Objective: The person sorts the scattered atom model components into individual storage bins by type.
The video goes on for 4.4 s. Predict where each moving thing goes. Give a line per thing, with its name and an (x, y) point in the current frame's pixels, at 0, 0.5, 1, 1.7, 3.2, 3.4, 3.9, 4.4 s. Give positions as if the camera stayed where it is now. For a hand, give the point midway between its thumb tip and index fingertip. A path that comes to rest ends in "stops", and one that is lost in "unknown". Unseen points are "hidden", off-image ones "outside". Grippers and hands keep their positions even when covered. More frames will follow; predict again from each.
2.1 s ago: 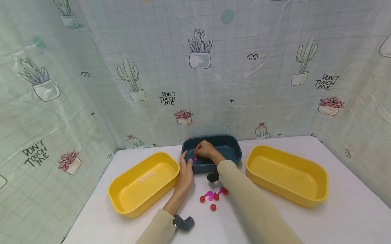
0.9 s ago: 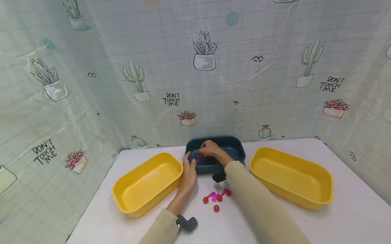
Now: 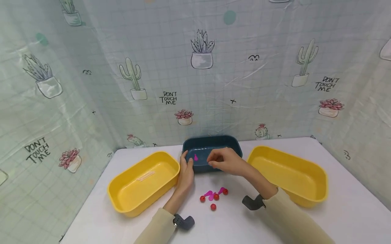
pink plastic orbital lobe: (221, 190) (221, 190) (222, 191) (222, 192) (222, 179) (220, 176) (216, 163) (211, 153)
right hand: (207, 164) (218, 189) (219, 194) (219, 195) (217, 176) (216, 173) (212, 160) (207, 149)

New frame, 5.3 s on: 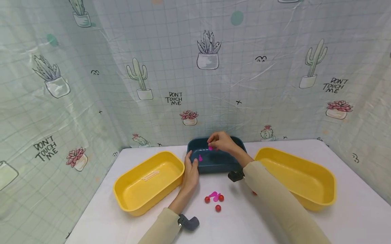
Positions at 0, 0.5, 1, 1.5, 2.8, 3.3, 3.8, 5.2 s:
pink plastic orbital lobe: (210, 148) (209, 151) (208, 155) (208, 156) stops
right hand: (207, 144) (206, 147) (205, 152) (206, 154) (205, 156) (205, 156) (205, 155) (210, 176)

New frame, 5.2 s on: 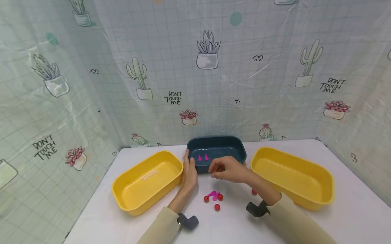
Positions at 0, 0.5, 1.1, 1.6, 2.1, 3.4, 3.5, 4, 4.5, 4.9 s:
pink plastic orbital lobe: (213, 193) (213, 193) (211, 194) (211, 194) (211, 195) (214, 185) (214, 184) (216, 178) (217, 175) (217, 170)
right hand: (209, 175) (211, 189) (211, 193) (211, 194) (212, 195) (212, 187) (212, 186) (213, 180) (214, 175) (214, 167)

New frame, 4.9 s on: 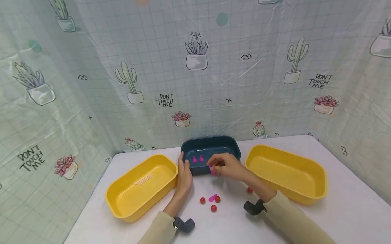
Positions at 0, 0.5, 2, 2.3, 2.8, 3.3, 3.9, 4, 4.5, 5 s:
pink plastic orbital lobe: (212, 170) (210, 158) (207, 149) (206, 148) (206, 150) (207, 153) (207, 157) stops
right hand: (208, 168) (206, 157) (204, 147) (203, 145) (203, 147) (205, 150) (205, 154) stops

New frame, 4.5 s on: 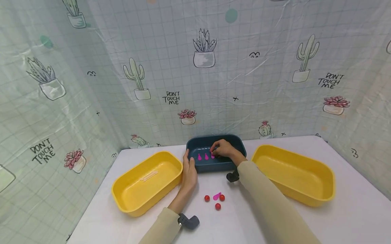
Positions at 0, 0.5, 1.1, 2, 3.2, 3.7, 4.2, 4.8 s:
right hand: (210, 154) (210, 155) (210, 154) (213, 142) (213, 176) (215, 191) (217, 196) (217, 194)

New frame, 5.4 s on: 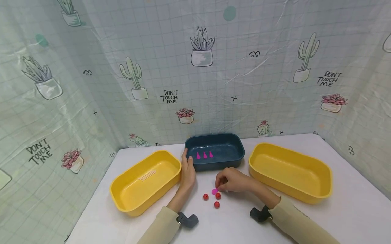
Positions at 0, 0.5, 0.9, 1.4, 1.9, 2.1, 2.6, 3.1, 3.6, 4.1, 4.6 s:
pink plastic orbital lobe: (215, 191) (215, 189) (215, 184) (216, 180) (218, 178) (218, 175) (218, 171) (222, 157) (219, 145) stops
right hand: (216, 190) (216, 189) (216, 184) (216, 180) (216, 175) (217, 172) (217, 168) (218, 155) (218, 141) stops

